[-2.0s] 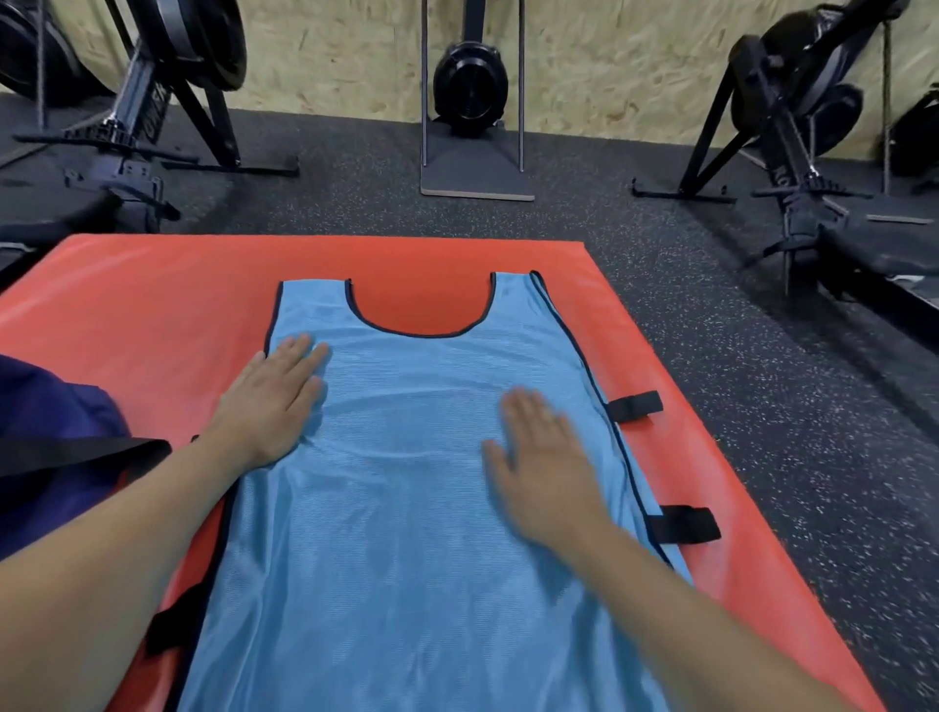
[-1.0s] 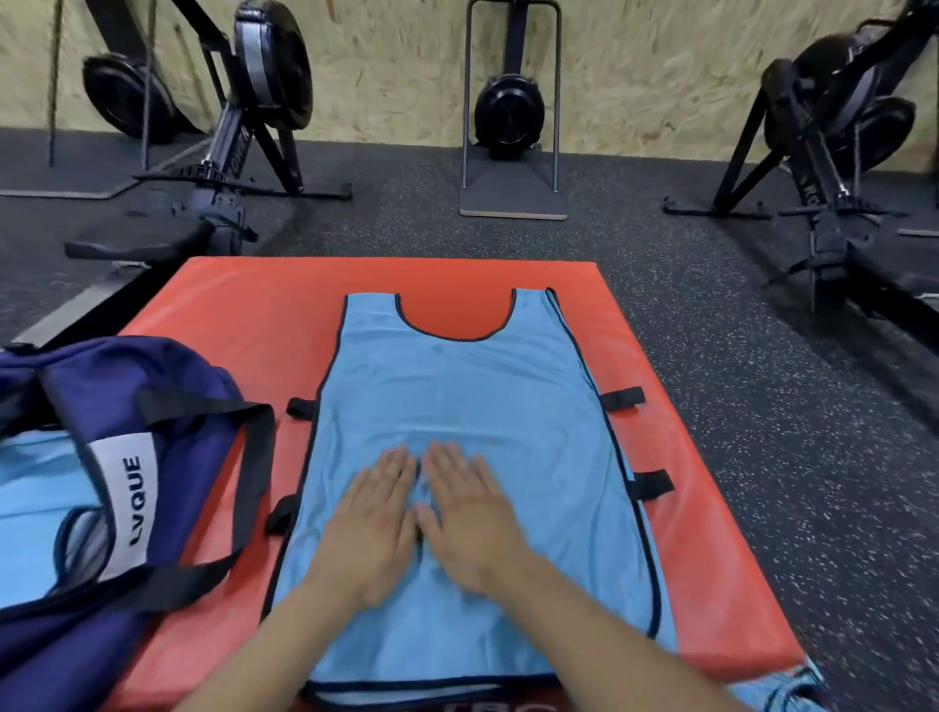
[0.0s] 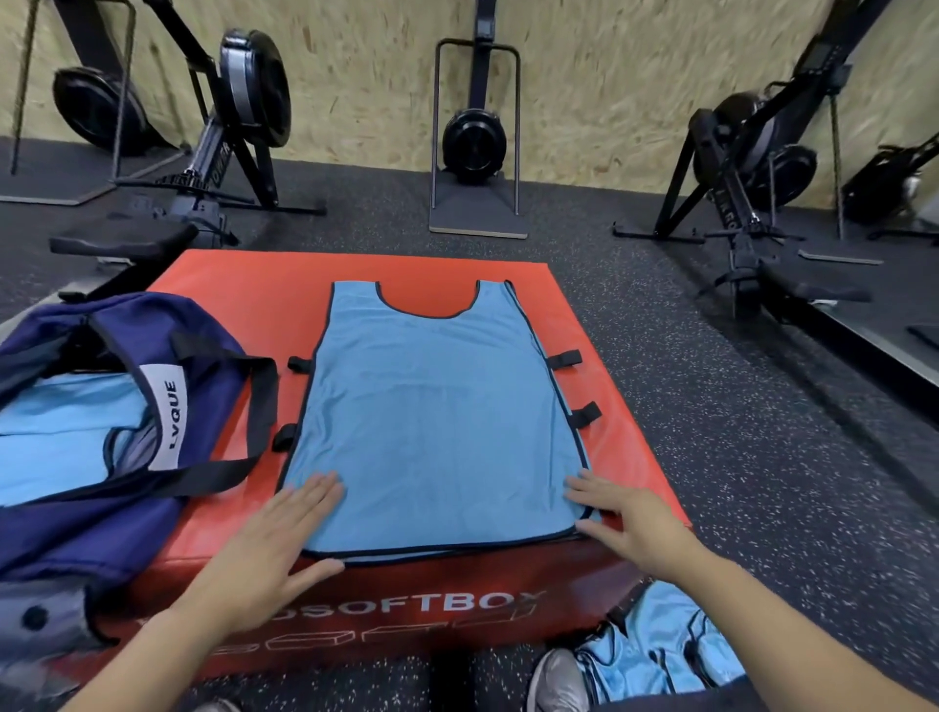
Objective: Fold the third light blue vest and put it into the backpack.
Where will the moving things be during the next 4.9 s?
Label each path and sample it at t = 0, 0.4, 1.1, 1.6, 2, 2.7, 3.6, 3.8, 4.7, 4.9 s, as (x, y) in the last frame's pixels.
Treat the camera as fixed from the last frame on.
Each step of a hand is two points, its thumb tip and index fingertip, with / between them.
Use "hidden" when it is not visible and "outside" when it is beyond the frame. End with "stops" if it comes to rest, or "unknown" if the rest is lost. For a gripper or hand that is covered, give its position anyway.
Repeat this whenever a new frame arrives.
light blue vest with black trim: (433, 418) (437, 421) (446, 418) (433, 397) (450, 420) (426, 477) (421, 418) stops
left hand: (341, 565)/(340, 485) (348, 559)/(349, 489) (326, 549)/(343, 505) (269, 494)/(291, 470) (137, 406)/(189, 419) (248, 422)/(283, 399) (311, 364)/(319, 350) (384, 397)/(387, 387) (334, 425)/(324, 412) (359, 453)/(352, 421)
right hand: (576, 525)/(565, 490) (584, 519)/(585, 524) (589, 544)/(569, 503) (636, 459)/(628, 439) (729, 415)/(686, 424) (588, 403)/(566, 386) (528, 356)/(516, 334) (394, 385)/(395, 369) (485, 413)/(495, 385) (416, 460)/(420, 418)

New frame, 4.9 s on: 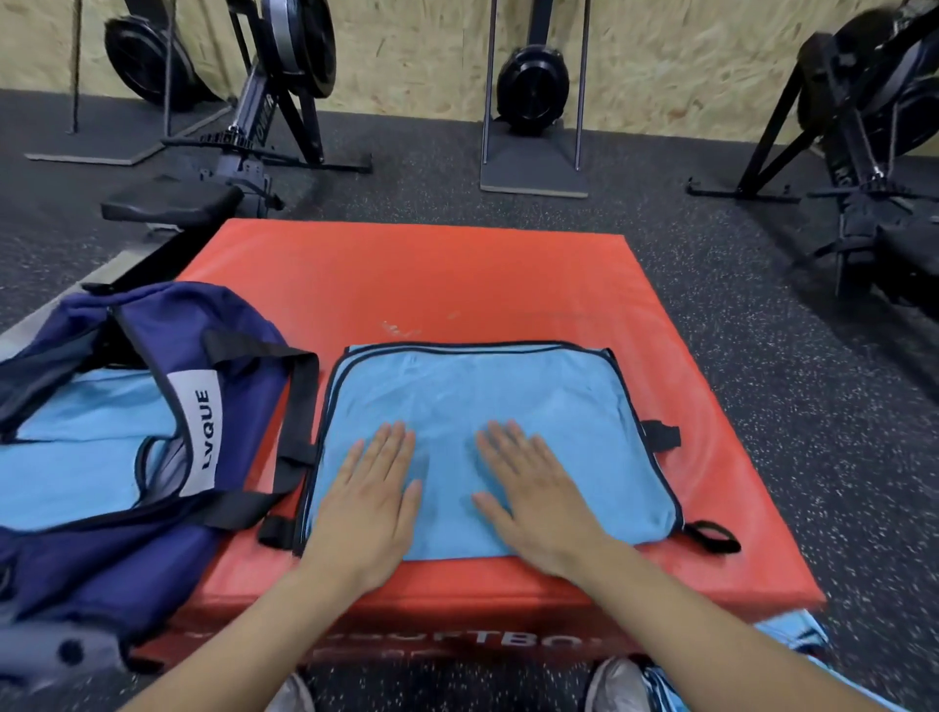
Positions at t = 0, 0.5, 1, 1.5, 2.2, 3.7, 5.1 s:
light blue vest with black trim: (477, 440) (477, 440) (510, 443) (548, 467) (495, 401) (483, 464) (510, 496)
left hand: (413, 480)/(404, 437) (365, 480)/(353, 434) (377, 453)/(374, 415) (410, 495)/(399, 477) (401, 337)/(399, 315) (302, 642)/(330, 571) (277, 400)/(369, 433)
right hand: (479, 493)/(483, 436) (578, 411)/(592, 384) (630, 407)/(631, 399) (677, 466)/(694, 430) (586, 457)/(581, 422) (692, 611)/(633, 575) (675, 444)/(655, 433)

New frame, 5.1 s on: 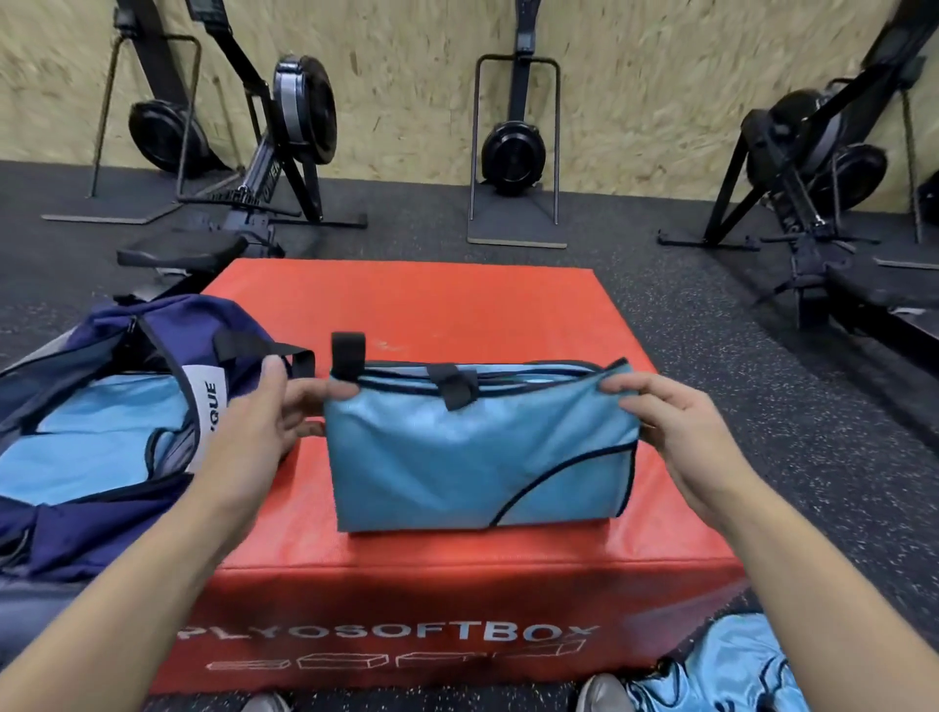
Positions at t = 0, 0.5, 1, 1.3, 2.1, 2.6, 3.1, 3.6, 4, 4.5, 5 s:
light blue vest with black trim: (477, 445) (475, 464) (468, 460) (467, 456) (467, 456) (467, 456) (467, 456) (458, 460) (510, 421) (484, 457) (489, 459)
left hand: (283, 357)/(358, 394) (362, 445)/(383, 412) (414, 452)/(412, 435) (414, 438)/(418, 402) (446, 465)/(443, 430) (419, 444)/(407, 408) (386, 457)/(373, 410) (385, 429)/(379, 394) (389, 438)/(380, 405) (401, 543)/(406, 503) (392, 591)/(409, 553)
right hand: (618, 406)/(598, 394) (572, 421)/(556, 397) (464, 445)/(448, 436) (488, 415)/(489, 387) (453, 446)/(453, 410) (486, 443)/(489, 403) (551, 439)/(560, 406) (481, 424)/(457, 406) (532, 403)/(545, 382) (572, 512)/(560, 462) (611, 579)/(579, 551)

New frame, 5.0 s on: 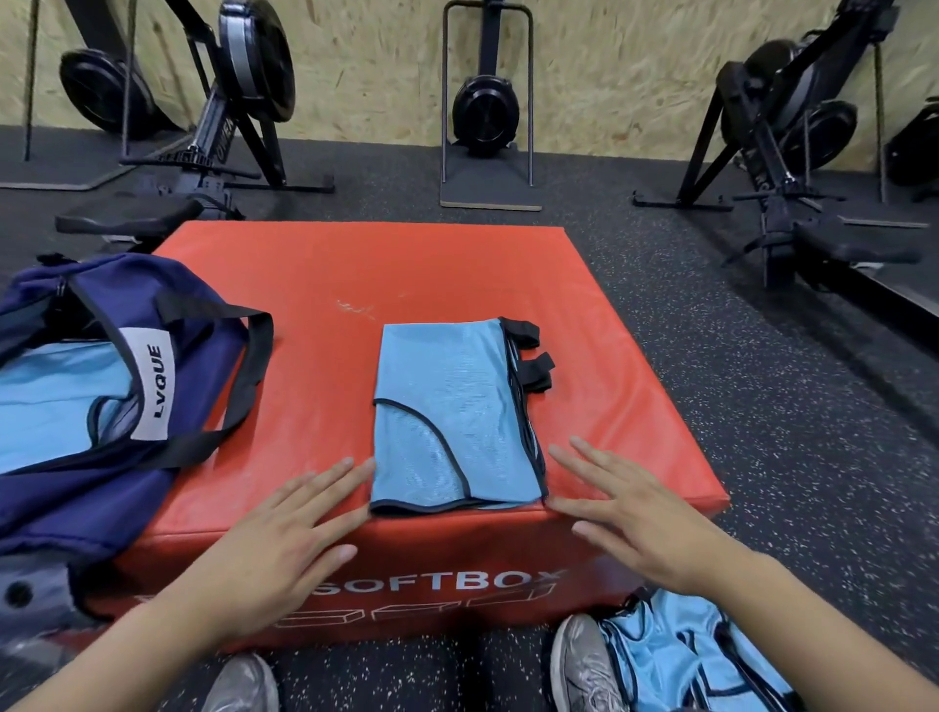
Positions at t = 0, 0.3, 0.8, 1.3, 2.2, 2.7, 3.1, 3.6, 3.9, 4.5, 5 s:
light blue vest with black trim: (455, 415) (455, 415) (446, 426) (457, 425) (438, 412) (438, 412) (438, 412) (438, 412) (446, 412) (457, 404) (443, 451)
left hand: (355, 545)/(374, 509) (369, 545)/(378, 513) (356, 447)/(382, 461) (398, 404)/(400, 391) (358, 411)/(360, 375) (321, 432)/(313, 407) (314, 434)/(312, 408) (366, 417)/(377, 378) (396, 409)/(406, 371) (381, 434)/(389, 397) (353, 555)/(367, 492)
right hand: (573, 522)/(543, 498) (545, 510)/(527, 495) (544, 461)/(534, 460) (515, 404)/(496, 379) (431, 387)/(445, 347) (387, 401)/(401, 363) (348, 405)/(365, 363) (444, 389)/(469, 359) (461, 428)/(475, 387) (488, 419)/(474, 384) (527, 582)/(497, 542)

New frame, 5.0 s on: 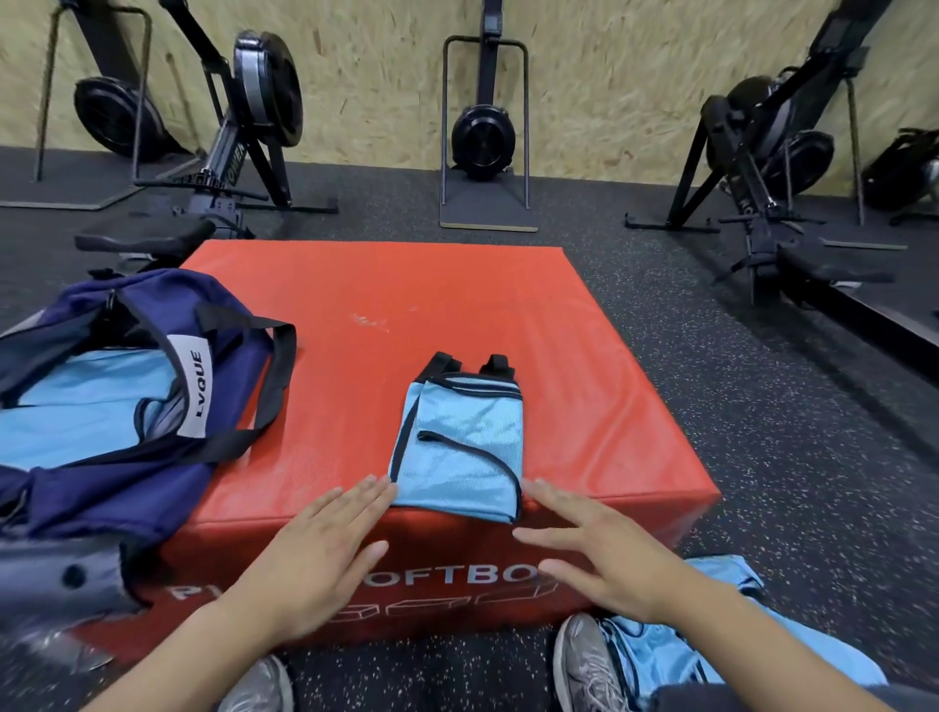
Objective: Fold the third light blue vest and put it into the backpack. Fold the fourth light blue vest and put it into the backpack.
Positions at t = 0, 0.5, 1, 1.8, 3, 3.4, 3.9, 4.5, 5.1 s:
light blue vest with black trim: (462, 443) (462, 443) (462, 442) (460, 455) (250, 445) (10, 430) (115, 363) (121, 372) (128, 367)
left hand: (381, 539)/(391, 484) (409, 565)/(432, 534) (415, 496)/(430, 463) (421, 456)/(437, 441) (165, 477)/(178, 407) outside (34, 376)/(66, 337) (67, 369)/(82, 337) (204, 377)/(205, 321)
right hand: (539, 561)/(511, 528) (545, 532)/(515, 509) (537, 485)/(522, 465) (504, 447)/(489, 431) (317, 456)/(299, 411) (90, 430)/(57, 384) (164, 355)/(150, 323) (145, 374)/(157, 337) (265, 398)/(276, 331)

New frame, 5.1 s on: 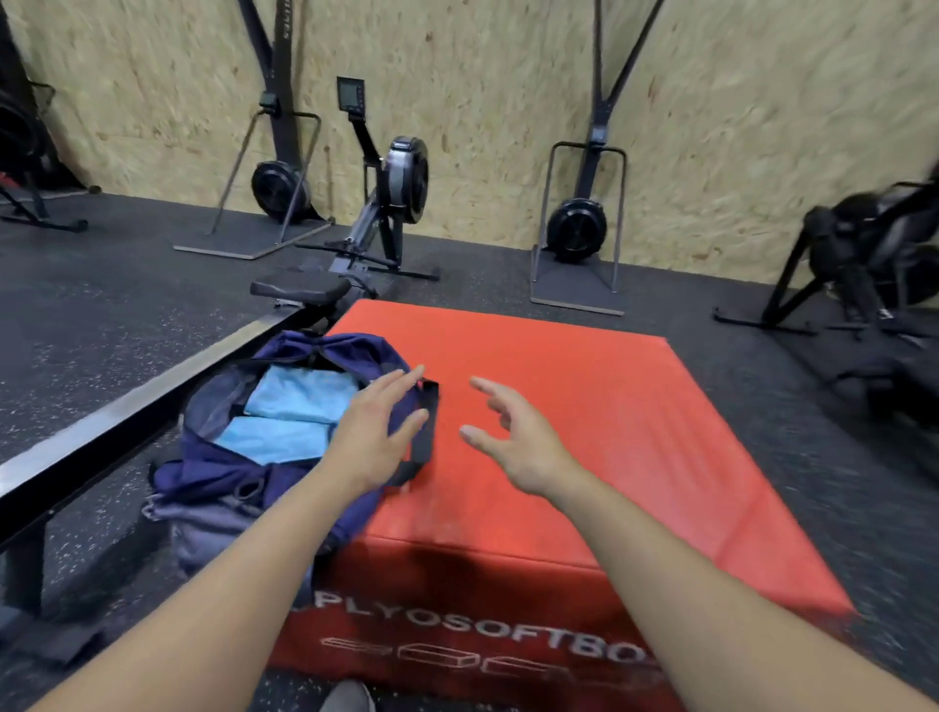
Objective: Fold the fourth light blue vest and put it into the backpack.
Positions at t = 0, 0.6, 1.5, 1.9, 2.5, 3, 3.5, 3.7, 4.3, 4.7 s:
light blue vest with black trim: outside outside outside outside outside (931, 598) (784, 433) (796, 390) (814, 442) (665, 438)
left hand: (423, 416)/(421, 372) (894, 607)/(874, 528) outside/(810, 681) outside/(766, 677) (843, 699)/(841, 646) outside/(928, 458) (715, 187)/(777, 122) outside outside outside
right hand: (463, 439)/(472, 388) outside outside outside outside outside outside outside outside outside

